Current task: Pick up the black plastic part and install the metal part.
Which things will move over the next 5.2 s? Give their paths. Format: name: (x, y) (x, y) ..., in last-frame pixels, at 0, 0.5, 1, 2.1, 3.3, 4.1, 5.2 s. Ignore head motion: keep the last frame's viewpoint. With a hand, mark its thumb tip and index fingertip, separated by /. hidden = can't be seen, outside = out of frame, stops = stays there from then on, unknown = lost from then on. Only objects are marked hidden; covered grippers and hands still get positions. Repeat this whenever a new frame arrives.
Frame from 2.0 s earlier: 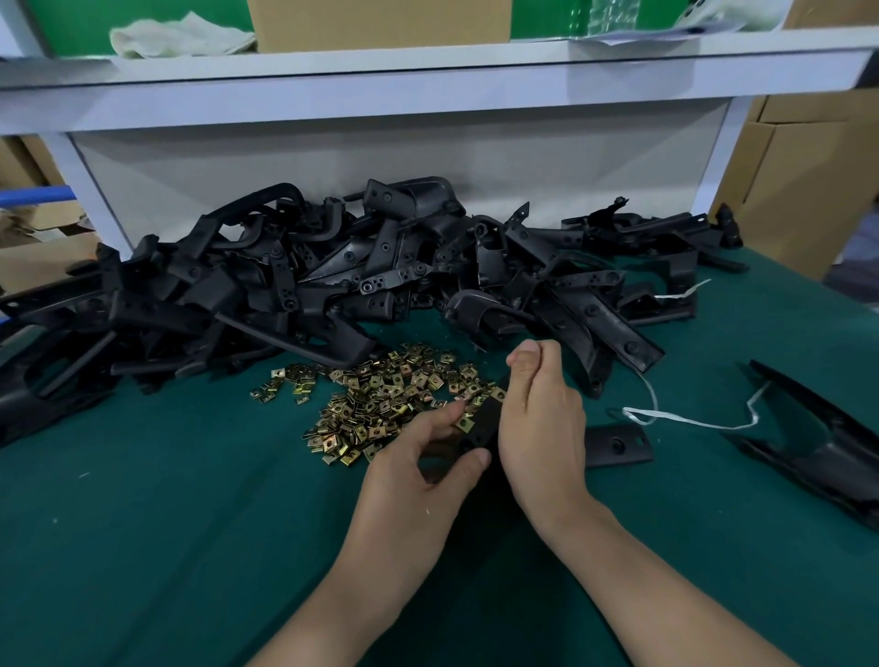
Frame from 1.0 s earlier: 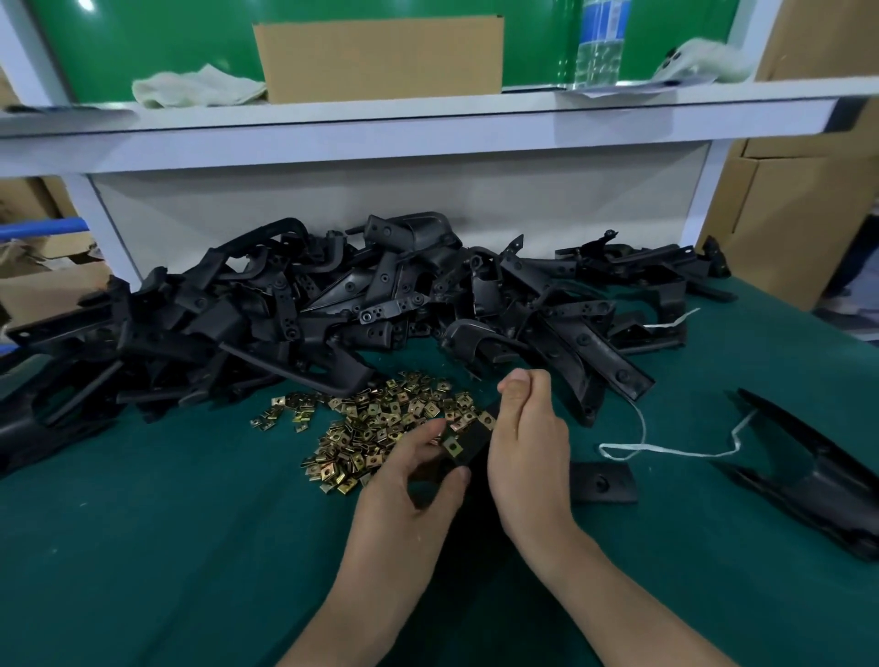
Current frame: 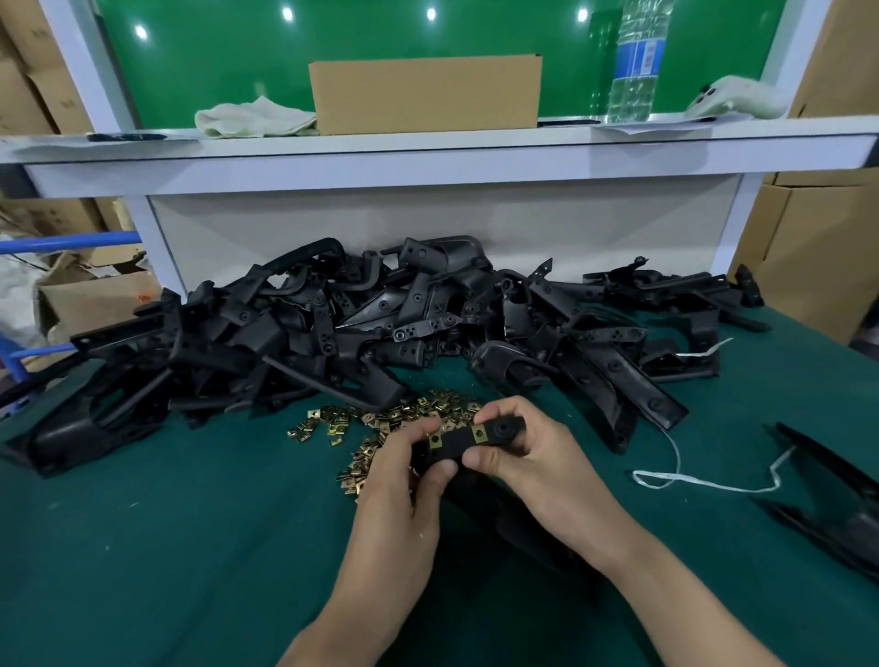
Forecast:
black plastic bracket with two brass clips: (478, 484) (461, 468) (461, 469) (463, 471) (467, 472) (474, 464) (479, 486)
left hand: (449, 464)/(446, 425) (446, 465)/(442, 425) (453, 469)/(445, 428) (449, 463)/(442, 433) (455, 466)/(451, 429) (467, 490)/(427, 422) (468, 478)/(454, 463)
right hand: (459, 452)/(471, 423) (463, 455)/(451, 412) (471, 453)/(459, 422) (470, 450)/(466, 416) (464, 454)/(464, 428) (481, 442)/(483, 422) (494, 439)/(467, 429)

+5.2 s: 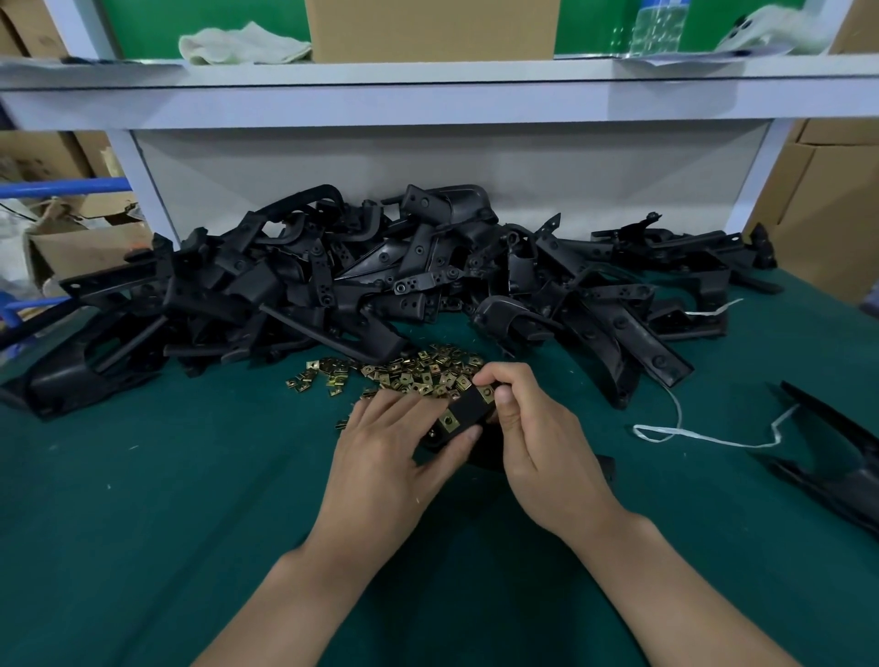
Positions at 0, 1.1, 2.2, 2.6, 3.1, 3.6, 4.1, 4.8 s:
black plastic bracket with two brass clips: (481, 433) (534, 406) (477, 447) (463, 456) (461, 458) (456, 460) (453, 454) (422, 346)
left hand: (470, 425)/(455, 412) (416, 394)/(429, 357) (418, 406)/(428, 361) (438, 414)/(436, 377) (439, 416)/(450, 384) (435, 413)/(443, 382) (433, 414)/(443, 386) (432, 404)/(432, 370)
right hand: (497, 387)/(470, 377) (529, 345)/(510, 331) (474, 398)/(488, 340) (478, 412)/(471, 374) (485, 409)/(473, 384) (480, 418)/(471, 388) (480, 406)/(470, 383) (465, 388)/(494, 399)

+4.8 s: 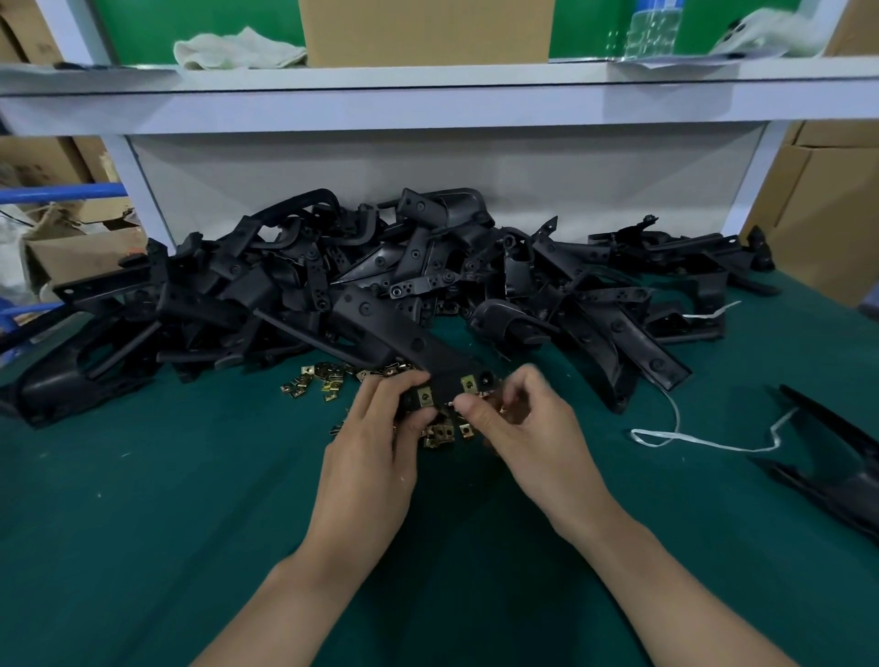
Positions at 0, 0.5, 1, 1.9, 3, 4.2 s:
black plastic bracket with two brass clips: (416, 351) (427, 352) (426, 352) (417, 371) (420, 353) (415, 358)
left hand: (427, 410)/(426, 376) (424, 419)/(433, 388) (436, 417)/(433, 386) (442, 431)/(459, 383) (415, 415)/(427, 371) (438, 402)/(423, 375)
right hand: (459, 393)/(489, 405) (454, 420)/(456, 383) (455, 414)/(457, 374) (458, 431)/(460, 385) (461, 412)/(454, 371) (476, 391)/(472, 365)

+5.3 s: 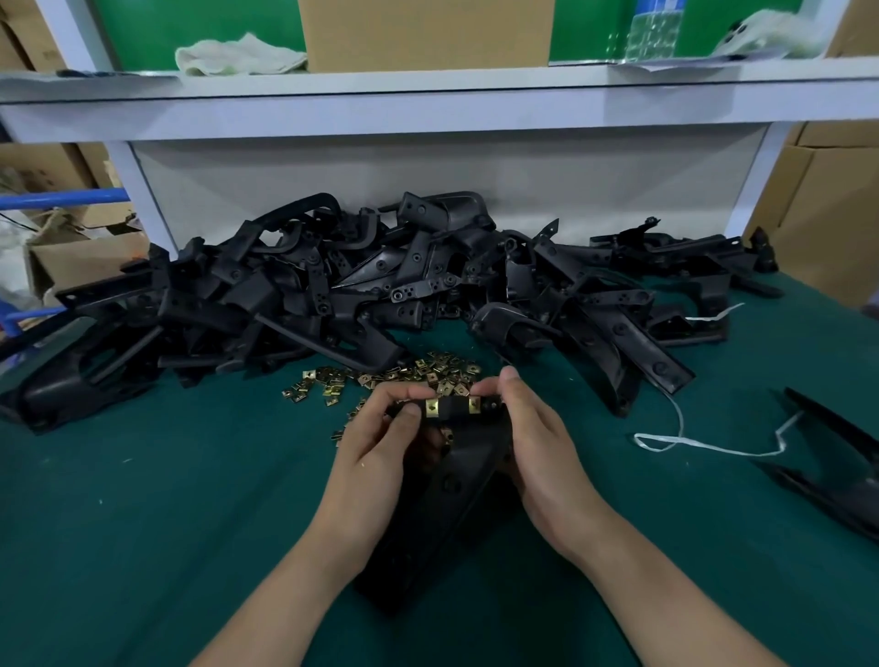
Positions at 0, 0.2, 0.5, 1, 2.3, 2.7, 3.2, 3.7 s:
black plastic bracket with two brass clips: (450, 474) (448, 478) (444, 480) (486, 372) (445, 404) (444, 404) (475, 380) (817, 467)
left hand: (415, 403)/(438, 394) (412, 408)/(436, 402) (410, 409)/(434, 404) (445, 368)/(438, 362) (463, 480)/(464, 440) (461, 478)/(466, 439) (481, 461)/(485, 412) (769, 617)/(829, 553)
right hand: (504, 362)/(463, 388) (501, 366)/(461, 388) (494, 374)/(461, 394) (543, 366)/(530, 324) (487, 467)/(474, 426) (483, 467)/(472, 428) (514, 457)/(516, 398) (841, 641)/outside

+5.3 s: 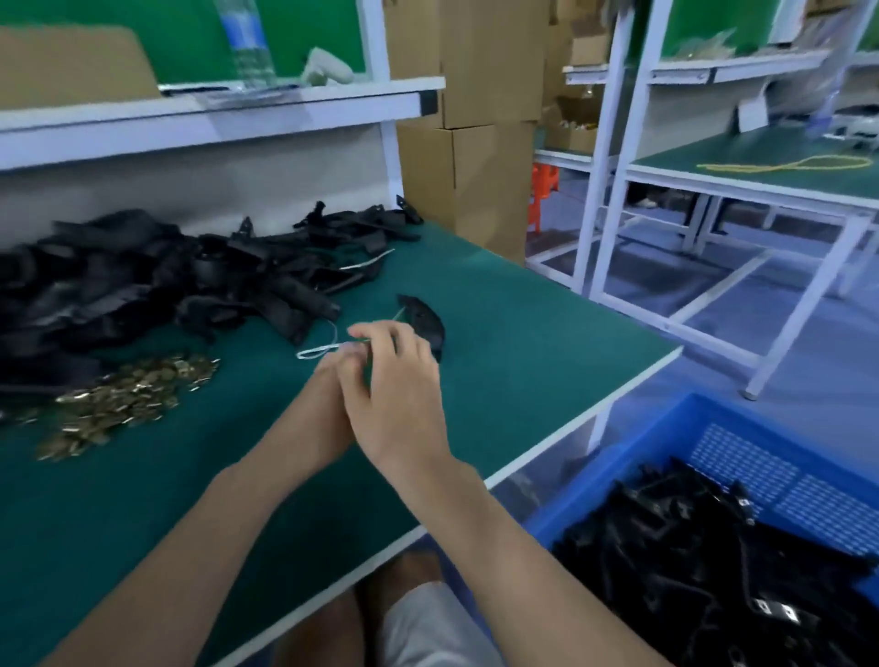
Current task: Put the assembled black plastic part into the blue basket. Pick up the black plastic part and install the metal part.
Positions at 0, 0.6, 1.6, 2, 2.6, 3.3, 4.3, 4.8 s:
black plastic bracket: (48, 374) (48, 374) (26, 368) (56, 372) (124, 416) (219, 401) stops
left hand: (358, 397)/(361, 357) (92, 421)/(34, 403) outside outside/(4, 354) (73, 411)/(84, 388) (131, 423)/(83, 377) (127, 401)/(106, 402) (127, 397)/(112, 398)
right hand: (354, 354)/(354, 328) (124, 398)/(165, 357) (106, 363)/(112, 320) (88, 384)/(65, 365) (129, 420)/(121, 395) (200, 393)/(181, 355) (178, 399)/(164, 364) (182, 397)/(167, 372)

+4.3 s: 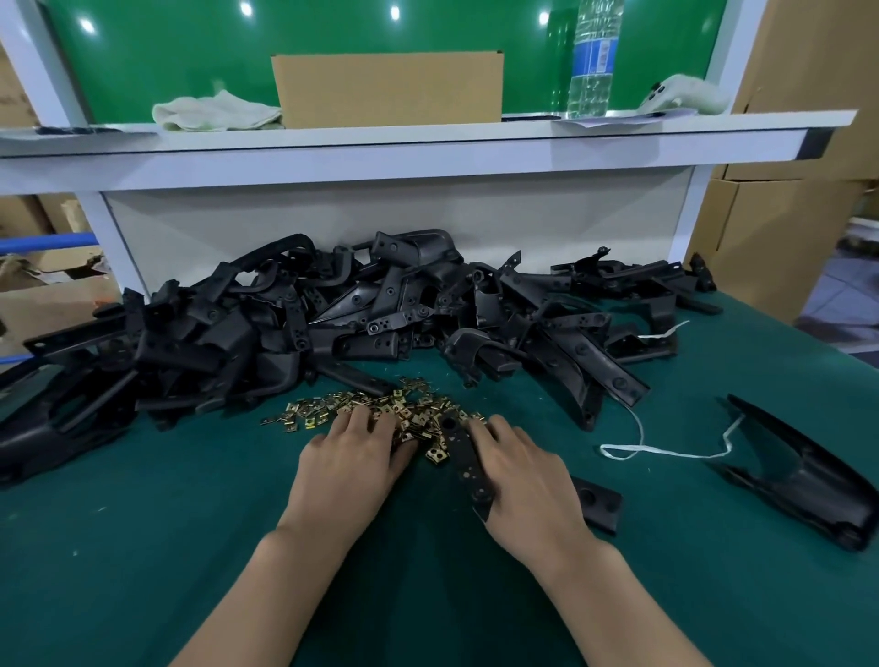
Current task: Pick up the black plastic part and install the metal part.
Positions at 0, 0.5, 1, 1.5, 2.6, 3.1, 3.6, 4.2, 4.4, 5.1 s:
black plastic bracket: (483, 476) (485, 470) (485, 470) (485, 470) (482, 503) (486, 500) (484, 498) (485, 490) (488, 485) (501, 467)
small brass metal clip: hidden hidden hidden (353, 400) (419, 460) stops
left hand: (411, 443)/(386, 433) (413, 440)/(398, 435) (352, 391)/(357, 410) (363, 398)/(365, 396) (418, 476)/(434, 453) (423, 482)/(436, 462) (417, 476)/(429, 469) (415, 475)/(427, 454) (420, 478)/(434, 459) (439, 481)/(436, 453)
right hand: (466, 463)/(459, 415) (469, 463)/(459, 424) (473, 466)/(458, 421) (473, 471)/(462, 415) (436, 485)/(437, 458) (435, 473)/(437, 470) (430, 474)/(433, 465) (435, 472)/(435, 467) (432, 469)/(445, 481) (438, 457)/(452, 468)

